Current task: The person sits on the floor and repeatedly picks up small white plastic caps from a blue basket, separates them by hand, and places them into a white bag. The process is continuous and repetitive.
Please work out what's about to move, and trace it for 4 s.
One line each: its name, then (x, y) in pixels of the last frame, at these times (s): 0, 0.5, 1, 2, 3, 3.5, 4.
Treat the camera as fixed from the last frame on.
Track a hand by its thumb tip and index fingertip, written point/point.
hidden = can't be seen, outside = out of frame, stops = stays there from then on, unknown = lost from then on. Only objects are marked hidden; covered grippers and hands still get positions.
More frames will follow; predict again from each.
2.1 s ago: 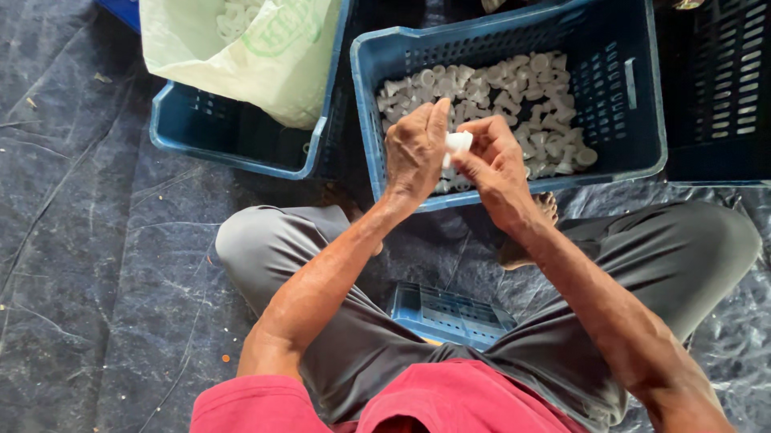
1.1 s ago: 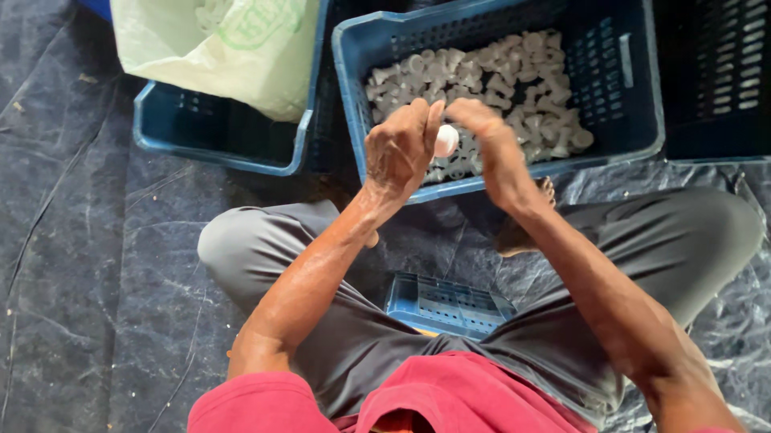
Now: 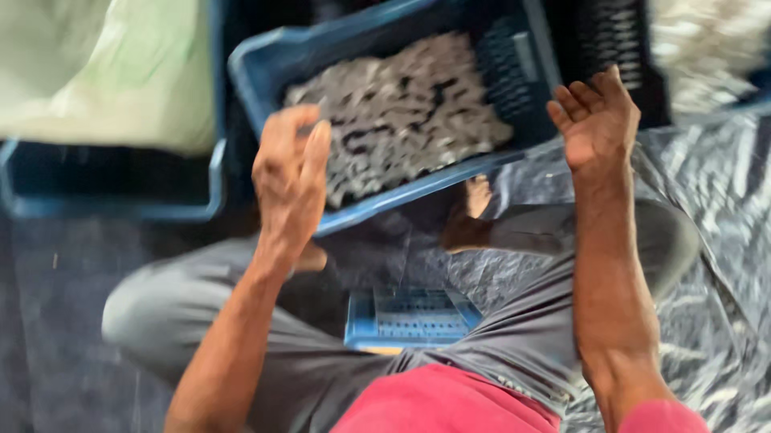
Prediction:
white plastic fitting: hidden hidden hidden (363, 157) (358, 159) (431, 131) hidden
left hand: (323, 130)/(314, 118) (159, 84)/(194, 76) (198, 93)/(226, 96) (347, 125)/(339, 146) (349, 128)/(334, 149) (362, 146)/(338, 110) (256, 95)/(256, 91)
right hand: (618, 66)/(591, 74) (341, 163)/(322, 143) (344, 153)/(337, 130) (422, 134)/(389, 152) (417, 137)/(381, 127) (449, 133)/(443, 127) (451, 113)/(442, 120)

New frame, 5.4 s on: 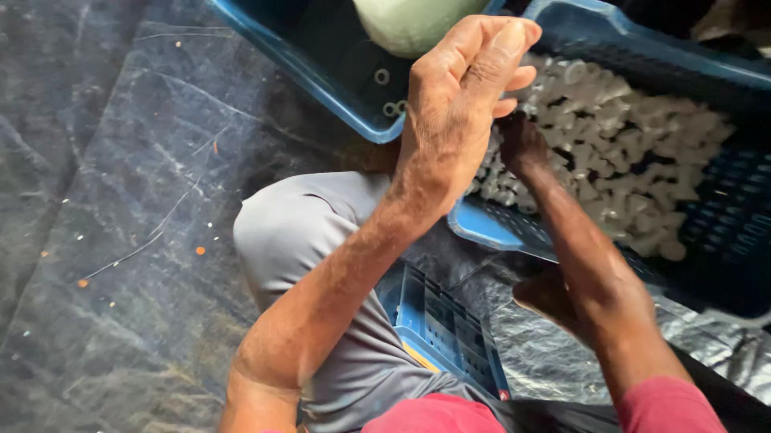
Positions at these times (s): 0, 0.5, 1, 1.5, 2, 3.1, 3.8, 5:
white plastic fitting: hidden (614, 194) (636, 249) (616, 232) (600, 207) (755, 255) hidden hidden
left hand: (511, 39)/(532, 39) (618, 210)/(615, 182) (601, 264)/(665, 246) (639, 202)/(598, 201) (623, 174)/(581, 176) (625, 216)/(615, 165) (590, 173)/(584, 138) (474, 244)/(499, 210)
right hand: (497, 132)/(498, 118) (597, 212)/(574, 193) (651, 254)/(633, 231) (643, 281)/(649, 259) (719, 329)/(660, 257) (765, 293)/(760, 273) (746, 252)/(749, 254) (708, 299)/(722, 290)

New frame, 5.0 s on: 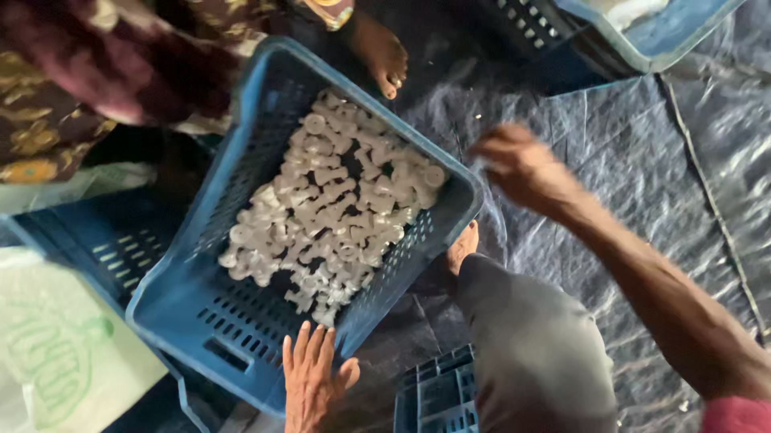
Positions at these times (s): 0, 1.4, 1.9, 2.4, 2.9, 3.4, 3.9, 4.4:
white plastic fitting: hidden hidden (236, 358) (238, 367) (232, 387) (221, 415) (224, 385) (230, 384)
left hand: (354, 360)/(329, 329) outside (236, 419)/(212, 380) (248, 391)/(216, 403) (204, 380)/(214, 377) (195, 388)/(208, 388) (194, 377)/(204, 387) (193, 377)/(201, 390)
right hand: (496, 153)/(488, 137) (314, 264)/(307, 259) (253, 355)/(249, 324) (243, 347)/(251, 339) (236, 406)/(236, 385) outside/(231, 413) outside/(248, 399) outside/(253, 432)

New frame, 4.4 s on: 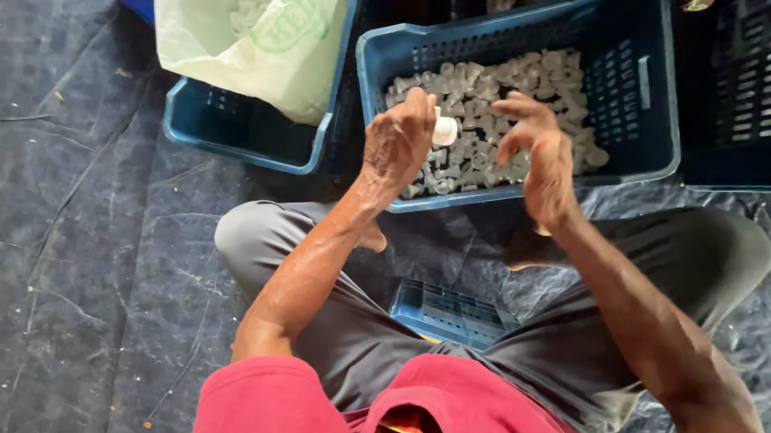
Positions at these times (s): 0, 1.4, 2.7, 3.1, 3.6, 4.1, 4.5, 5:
white plastic fitting: hidden hidden (490, 134) (485, 137) (478, 139) (466, 137) stops
left hand: (435, 100)/(418, 116) (321, 47)/(349, 61) (481, 142)/(474, 133) (473, 123)/(461, 125) (466, 121)/(453, 126) (459, 120)/(447, 123) stops
right hand: (530, 144)/(493, 147) (434, 164)/(434, 145) (498, 135)/(489, 129) (520, 115)/(502, 105) (527, 138)/(495, 124) (527, 158)/(495, 148) (534, 153)/(495, 151) (496, 143)/(486, 117)

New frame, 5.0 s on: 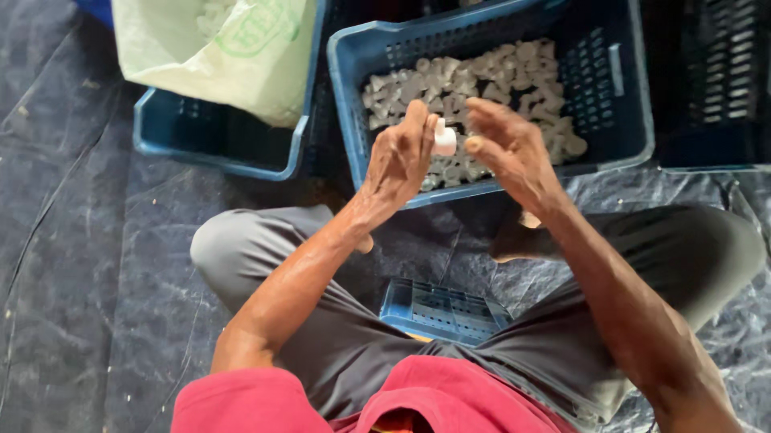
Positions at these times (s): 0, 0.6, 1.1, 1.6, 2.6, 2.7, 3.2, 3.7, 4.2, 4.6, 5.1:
white plastic fitting: hidden hidden hidden hidden (470, 143) (469, 143) (439, 123) (425, 123) (438, 133) (454, 156) hidden
left hand: (432, 120)/(421, 124) (426, 116)/(414, 92) (285, 50)/(308, 45) (288, 54)/(309, 55) (467, 162)/(454, 151) (470, 162)/(453, 151) (436, 137)/(422, 131) (421, 139)/(406, 131) (431, 151)/(419, 143) (457, 175)/(442, 154) (425, 121)/(405, 92)
right hand: (471, 139)/(459, 113) (760, 85)/(709, 83) (397, 156)/(393, 144) (388, 150)/(394, 132) (470, 144)/(468, 137) (473, 151)/(471, 130) (459, 157)/(458, 120) (476, 162)/(484, 164) (484, 152)/(470, 134) (463, 151)/(454, 139) (713, 89)/(682, 95)

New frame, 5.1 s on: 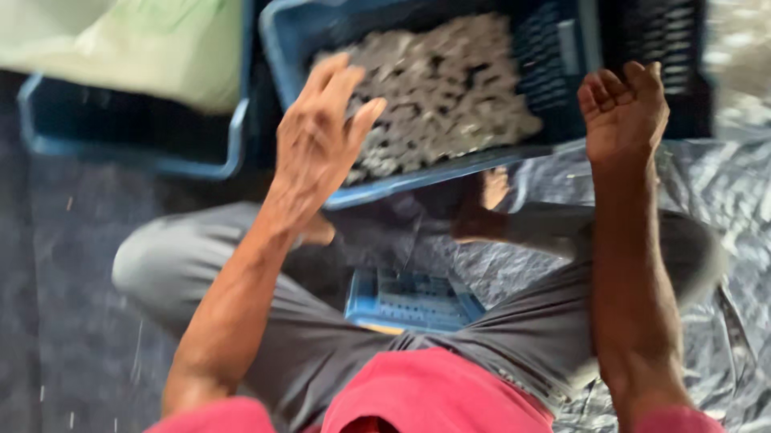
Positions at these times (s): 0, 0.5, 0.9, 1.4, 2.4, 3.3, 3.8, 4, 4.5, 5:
white plastic fitting: hidden hidden hidden (405, 99) (417, 107) (406, 114) (415, 144) (471, 113) hidden hidden
white plastic fitting: hidden hidden hidden hidden hidden hidden hidden (373, 153) (403, 131) (405, 124)
left hand: (376, 104)/(352, 71) (280, 48)/(276, 40) (247, 32)/(242, 27) (369, 112)/(348, 67) (413, 126)/(398, 104) (402, 131)/(370, 127) (413, 157)/(386, 142) (393, 142)/(390, 122) (416, 149)/(391, 74) (406, 142)/(394, 92)
right hand: (651, 64)/(623, 70) (359, 156)/(348, 140) (340, 168)/(326, 153) (398, 112)/(390, 94) (434, 112)/(421, 84) (516, 115)/(465, 102) (431, 124)/(416, 123) (499, 100)/(483, 108) (494, 92)/(472, 104) (418, 122)/(409, 128)

